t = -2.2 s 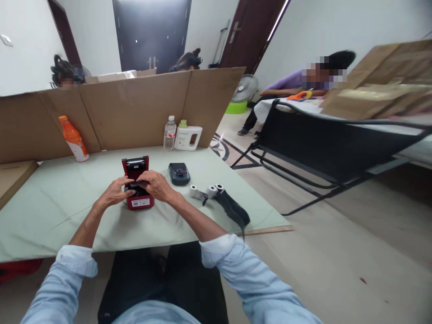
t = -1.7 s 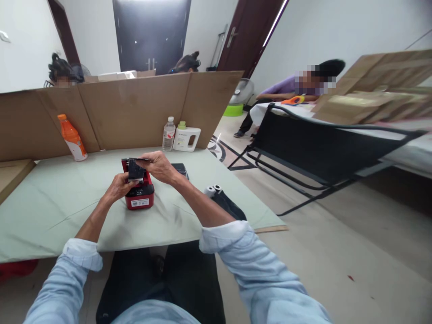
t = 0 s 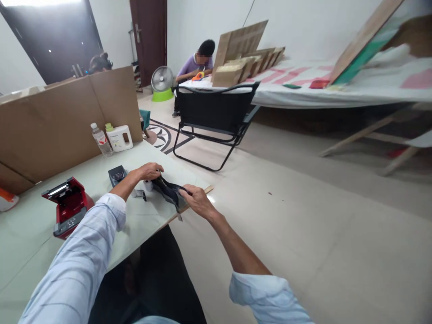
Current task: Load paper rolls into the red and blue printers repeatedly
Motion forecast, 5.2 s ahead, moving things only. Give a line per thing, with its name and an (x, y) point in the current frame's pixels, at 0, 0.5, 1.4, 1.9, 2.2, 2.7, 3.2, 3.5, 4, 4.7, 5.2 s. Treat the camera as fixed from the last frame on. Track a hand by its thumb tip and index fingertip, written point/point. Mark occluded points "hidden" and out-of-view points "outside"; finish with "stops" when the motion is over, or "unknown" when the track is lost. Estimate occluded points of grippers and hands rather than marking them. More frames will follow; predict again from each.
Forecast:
red and black printer: (70, 209) (70, 209) (70, 209) (70, 209) (70, 209) (70, 209) (70, 209) (70, 209) (70, 209) (70, 209) (76, 218)
black paper roll with long tail: (157, 179) (154, 183) (150, 192) stops
white paper roll with long dark tail: (149, 185) (146, 183) (142, 177) (101, 224) (74, 235) (74, 213) (76, 210) (76, 211) (79, 209) (77, 224) (76, 226)
left hand: (157, 175)/(163, 174) (147, 186)/(160, 176) (137, 178)/(143, 177) (92, 226)/(101, 225) (64, 241)/(74, 233) (77, 216)/(78, 213) (82, 216)/(81, 214) (81, 219)/(81, 218) (82, 218)/(84, 212) (65, 226)/(76, 220) (58, 205)/(60, 193)
right hand: (179, 188)/(183, 197) (169, 199)/(163, 197) (180, 191)/(174, 183) (114, 234)/(97, 226) (89, 240)/(73, 238) (75, 212)/(72, 216) (80, 209)/(72, 214) (78, 206)/(74, 212) (81, 206)/(72, 211) (83, 221)/(74, 224) (83, 228)/(73, 230)

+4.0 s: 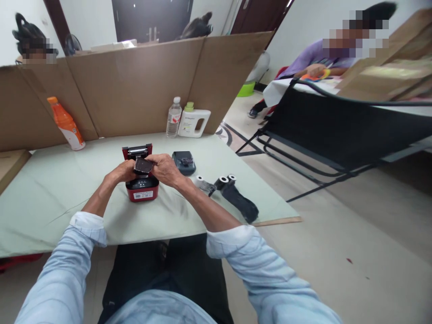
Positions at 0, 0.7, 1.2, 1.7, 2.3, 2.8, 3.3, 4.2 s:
red and black printer: (141, 181) (141, 181) (138, 175) (140, 180) (141, 176) (140, 180) (104, 182) (105, 175)
white paper roll with long dark tail: (141, 167) (137, 180) (137, 180) hidden hidden hidden hidden hidden
left hand: (138, 176)/(141, 172) (128, 177)/(137, 176) (125, 156)/(127, 145) (132, 197)/(132, 173) (132, 193)/(132, 175) (136, 195)/(129, 171) (103, 197)/(94, 175) (98, 192)/(89, 170)
right hand: (150, 165)/(140, 167) (144, 180)/(136, 178) (144, 186)/(135, 183) (147, 197)/(136, 189) (149, 192)/(147, 171) (144, 192)/(150, 169) (112, 195)/(116, 171) (113, 193)/(118, 174)

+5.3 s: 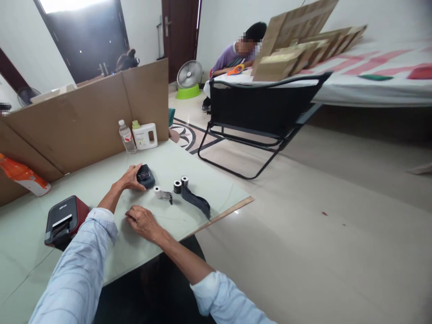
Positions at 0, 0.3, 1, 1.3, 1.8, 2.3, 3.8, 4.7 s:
small blue printer: (145, 176) (131, 183) (117, 202) stops
left hand: (144, 191)/(142, 165) (133, 197)/(126, 171) unknown
right hand: (128, 218)/(125, 219) (129, 214)/(126, 215) (121, 216)/(123, 194) (125, 214)/(124, 195) (126, 213)/(125, 197) stops

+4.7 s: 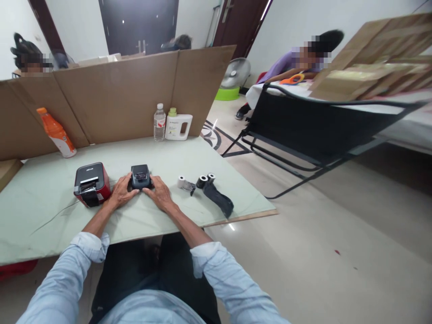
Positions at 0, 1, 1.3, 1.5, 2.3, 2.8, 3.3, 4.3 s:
left hand: (137, 190)/(133, 172) (137, 188)/(134, 171) (130, 175)/(132, 171) (132, 175)/(134, 167) (132, 177)/(133, 166) (133, 176)/(132, 164) (131, 166)/(130, 166) (136, 176)/(137, 172)
right hand: (144, 188)/(146, 176) (145, 188)/(147, 175) (144, 188)/(146, 175) (144, 188)/(146, 175) (145, 188)/(147, 175) (144, 188)/(146, 176) (143, 188)/(145, 176) (144, 173)/(140, 171)

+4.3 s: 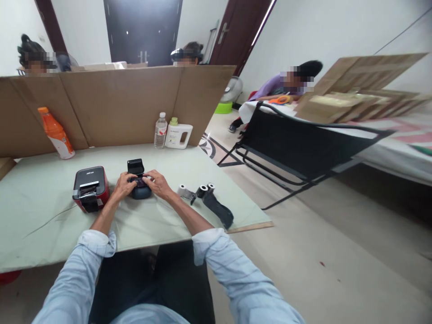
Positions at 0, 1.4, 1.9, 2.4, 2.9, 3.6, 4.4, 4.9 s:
small black paper roll: (138, 179) (138, 169) (164, 169) (187, 195) (187, 195) (185, 190) stops
small white paper roll with gray tail: (182, 191) (182, 191) (182, 191) (182, 191) (185, 184) (169, 196) (170, 197) (144, 179)
left hand: (136, 182)/(137, 178) (136, 174)/(137, 173) (158, 172)/(160, 171) (175, 195)/(182, 191) (180, 186)/(186, 185) (168, 195)/(170, 199) (166, 199)/(168, 203) (140, 181)/(145, 177)
right hand: (145, 179)/(141, 177) (140, 168)/(134, 168) (171, 170)/(167, 172) (190, 208)/(184, 209) (185, 205)/(183, 202) (182, 197)/(180, 198) (180, 204)/(182, 193) (150, 181)/(144, 182)

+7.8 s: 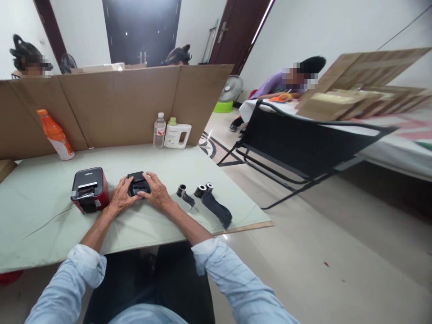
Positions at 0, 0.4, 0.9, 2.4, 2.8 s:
left hand: (139, 196)/(133, 178) (139, 197)/(134, 178) (139, 197)/(132, 173) (105, 230)/(108, 218) (48, 226)/(41, 233)
right hand: (139, 191)/(139, 177) (141, 194)/(141, 177) (140, 194)/(145, 177) (160, 204)/(159, 189) (239, 207)/(245, 202)

